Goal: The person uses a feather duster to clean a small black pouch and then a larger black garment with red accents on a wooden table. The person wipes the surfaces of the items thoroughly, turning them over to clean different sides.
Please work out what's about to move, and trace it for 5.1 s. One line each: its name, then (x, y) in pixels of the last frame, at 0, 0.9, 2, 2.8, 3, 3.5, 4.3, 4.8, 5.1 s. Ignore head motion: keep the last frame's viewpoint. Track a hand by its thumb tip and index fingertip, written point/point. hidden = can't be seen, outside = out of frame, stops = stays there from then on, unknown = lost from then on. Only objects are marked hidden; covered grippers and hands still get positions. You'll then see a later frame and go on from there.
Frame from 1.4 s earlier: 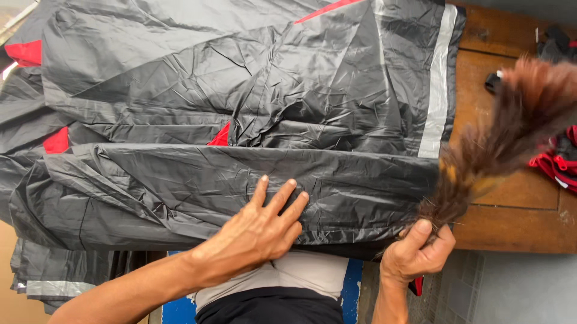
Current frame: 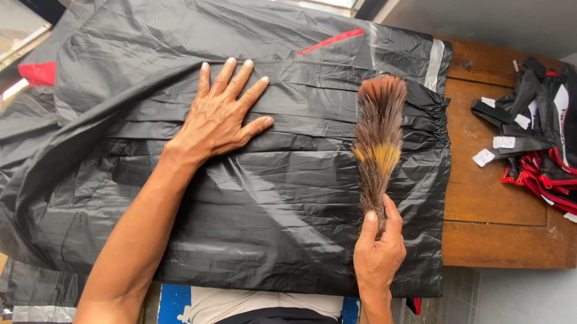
feather duster: (378, 146) (389, 132) (459, 198) (359, 122) (442, 112) (396, 216) (412, 178) (200, 119) (197, 112)
black garment with red accents: (243, 157) (257, 144) (275, 164) (288, 156) (284, 150) (288, 159) (272, 150) (233, 159) (212, 154)
left hand: (271, 128)/(267, 84) (301, 120)/(298, 83) (341, 145)/(340, 106) (339, 145)/(342, 105) (342, 144)/(341, 105) (340, 143)/(339, 105) (337, 139)/(333, 99) (176, 92)/(183, 81) (164, 98)/(174, 89)
right hand: (373, 221)/(386, 204) (391, 207)/(396, 189) (436, 259)/(446, 243) (381, 194)/(376, 175) (439, 177)/(437, 157) (403, 286)/(399, 269) (399, 261)/(405, 243) (240, 207)/(235, 182) (232, 184)/(223, 161)

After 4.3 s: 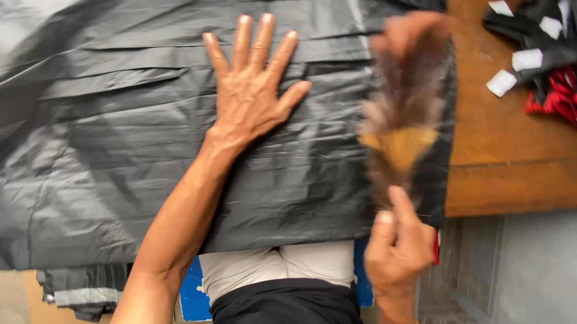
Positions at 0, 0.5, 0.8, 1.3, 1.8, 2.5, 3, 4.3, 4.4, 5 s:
feather duster: (404, 121) (128, 85) (137, 79) outside (284, 37) (172, 79) (97, 245) outside outside (287, 3)
black garment with red accents: (234, 112) (190, 128) (171, 126) (135, 122) (108, 132) (112, 129) (108, 116) (131, 98) (130, 101) (140, 107)
left hand: (309, 87)/(296, 38) (104, 58)/(109, 44) (103, 70)/(110, 57) (96, 52)/(98, 36) (54, 36)/(39, 5) (16, 74)/(12, 70) (25, 71)/(24, 70) (84, 48)/(70, 38) (80, 48)/(63, 41) (133, 66)/(105, 29)
right hand: (393, 219)/(399, 198) (197, 181)/(184, 154) (194, 157)/(178, 132) (251, 117)/(242, 81) (300, 121)/(300, 90) (224, 149)/(213, 132) (142, 272)/(136, 272) (52, 67)/(54, 43) (32, 61)/(21, 35) (304, 91)/(307, 61)

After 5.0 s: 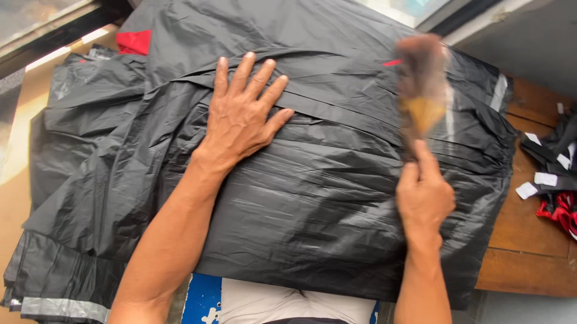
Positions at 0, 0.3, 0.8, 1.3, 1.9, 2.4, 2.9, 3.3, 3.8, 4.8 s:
feather duster: (422, 101) (421, 113) (522, 161) (498, 194) (512, 167) (495, 163) (371, 251) (406, 238) (520, 267) outside
black garment with red accents: (284, 148) (310, 151) (340, 163) (335, 174) (316, 172) (337, 182) (326, 188) (321, 188) (316, 184) (339, 185)
left hand: (293, 114)/(286, 81) (310, 116)/(317, 90) (347, 140)/(356, 112) (343, 140)/(357, 114) (329, 296)/(384, 277) (343, 306)/(380, 273) (353, 274)/(346, 239) (357, 276)/(355, 226) (355, 298)/(361, 239) (372, 270)/(404, 262)
right hand: (416, 169)/(420, 146) (427, 196)/(431, 174) (486, 231)/(490, 214) (480, 267)/(491, 251) (493, 234)/(501, 217) (489, 228)/(495, 214) (391, 323)/(393, 304) outside/(414, 305) (463, 310)/(464, 311) (501, 299)/(532, 302)

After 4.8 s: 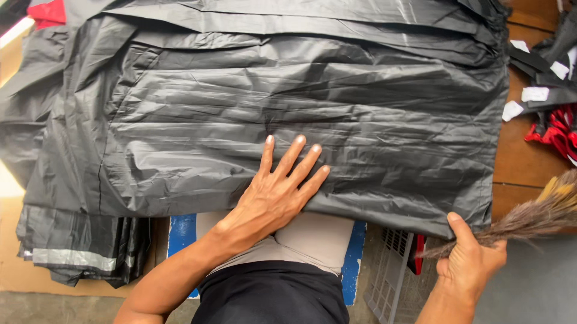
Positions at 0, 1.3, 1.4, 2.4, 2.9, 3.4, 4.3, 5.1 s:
feather duster: (545, 207) (463, 183) (439, 149) (407, 145) (121, 142) (102, 272) (483, 124) (479, 111)
black garment with red accents: (266, 103) (216, 114) (213, 116) (196, 111) (153, 108) (185, 109) (229, 83) (270, 90)
left hand: (296, 185)/(325, 172) (192, 229)/(166, 172) (189, 214)/(171, 168) (168, 141)/(134, 108) (181, 144)/(154, 120) (185, 122)/(197, 129) (230, 132)/(199, 78) (330, 163)/(322, 108)
right hand: (456, 215)/(494, 217) (431, 206)/(433, 219) (404, 209)/(408, 218) (381, 211)/(400, 188) (189, 226)/(180, 206) (176, 281)/(153, 266) (451, 185)/(466, 162) (448, 189)/(457, 173)

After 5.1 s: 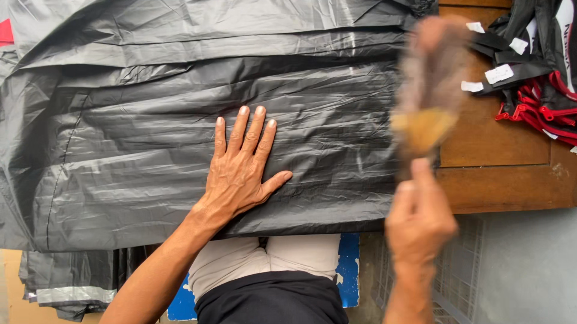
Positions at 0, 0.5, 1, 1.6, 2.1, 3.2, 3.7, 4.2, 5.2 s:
feather duster: (427, 108) (481, 176) (428, 132) (347, 98) (414, 98) (335, 229) (382, 233) (540, 52) (437, 121)
black garment with red accents: (221, 117) (242, 123) (216, 117) (195, 118) (175, 120) (184, 141) (182, 161) (151, 197) (195, 133)
left hand: (293, 178)/(275, 126) (297, 176)/(279, 126) (292, 178)/(273, 127) (283, 179)/(264, 127) (260, 237)/(252, 166) (108, 274)/(130, 242) (14, 323)/(26, 293) outside (189, 56)/(178, 37)
right hand: (410, 189)/(417, 172) (458, 236)/(466, 221) (427, 199)/(430, 180) (364, 164)/(364, 141) (390, 176)/(414, 187) (400, 256)/(400, 250) (412, 271)/(416, 272) (501, 164)/(522, 125) (382, 186)/(407, 182)

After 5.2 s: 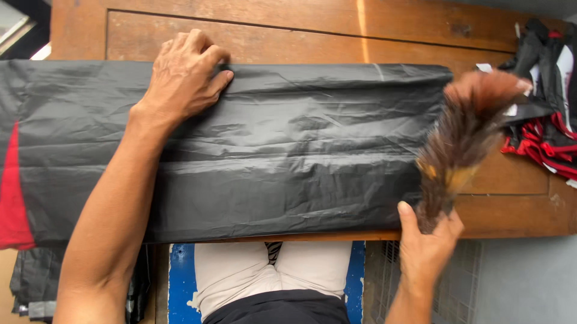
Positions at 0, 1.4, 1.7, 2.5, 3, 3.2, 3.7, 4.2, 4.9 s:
feather duster: (458, 153) (481, 146) (387, 149) (392, 102) (394, 129) (368, 112) (387, 102) (361, 103) (426, 129)
black garment with red accents: (230, 151) (261, 154) (256, 153) (234, 118) (245, 130) (250, 127) stops
left hand: (230, 79)/(223, 61) (386, 215)/(388, 135) (345, 255)/(366, 173) (286, 212)/(289, 173) (365, 145)/(355, 100) (352, 151)/(350, 108) (359, 153)/(351, 106) (358, 152)/(350, 107) (368, 151)/(360, 104)
right hand: (405, 210)/(426, 207) (443, 215)/(464, 220) (387, 211)/(391, 191) (388, 168)/(396, 149) (388, 193)/(398, 169) (365, 186)/(369, 161) (382, 175)/(387, 150) (369, 176)/(367, 150) (417, 192)/(423, 171)

